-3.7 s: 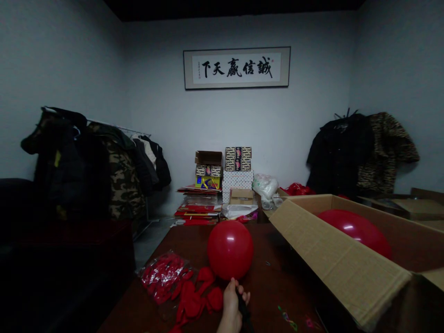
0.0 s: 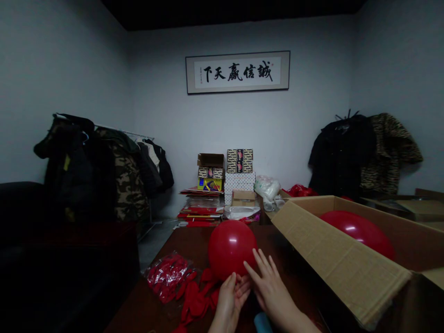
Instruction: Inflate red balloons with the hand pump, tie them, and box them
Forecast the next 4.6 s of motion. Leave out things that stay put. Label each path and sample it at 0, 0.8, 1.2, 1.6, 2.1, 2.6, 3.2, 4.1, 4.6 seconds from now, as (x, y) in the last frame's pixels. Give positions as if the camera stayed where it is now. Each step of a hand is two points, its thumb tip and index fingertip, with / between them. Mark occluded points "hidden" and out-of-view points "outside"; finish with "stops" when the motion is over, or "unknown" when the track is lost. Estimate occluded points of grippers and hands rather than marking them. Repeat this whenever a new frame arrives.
inflated red balloon: (232, 251) (246, 254) (247, 256) (249, 254) (250, 253) (251, 255) (247, 253) (246, 261) (253, 258)
left hand: (237, 272)/(238, 280) (236, 272)/(235, 286) (238, 270)/(235, 283) (242, 273)/(232, 266) (234, 268)/(238, 271) (233, 271)/(238, 275) (241, 271)/(248, 271) (257, 280)/(255, 282) (275, 284)/(273, 283)
right hand: (263, 288)/(245, 265) (239, 271)/(232, 271) (240, 269)/(233, 269) (242, 266)/(236, 263) (244, 268)/(237, 265) (246, 273)/(238, 269) (251, 273)/(242, 259) (264, 280)/(256, 257) (280, 283)/(271, 256)

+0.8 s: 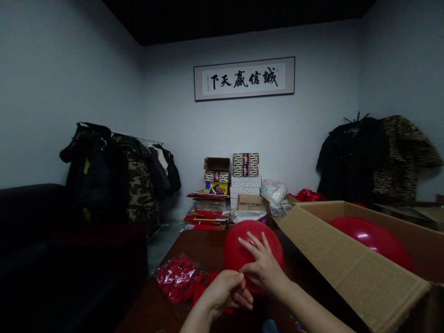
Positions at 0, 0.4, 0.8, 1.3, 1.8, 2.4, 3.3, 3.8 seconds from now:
left hand: (244, 273)/(244, 288) (246, 272)/(243, 284) (250, 274)/(240, 268) (243, 269)/(246, 272) (241, 272)/(246, 276) (249, 272)/(256, 273) (265, 283)/(263, 284) (283, 288)/(281, 287)
right hand: (247, 273)/(240, 273) (247, 271)/(241, 271) (250, 268)/(244, 265) (252, 270)/(245, 267) (254, 275)/(246, 271) (259, 276)/(250, 261) (272, 284)/(263, 260) (288, 288)/(278, 260)

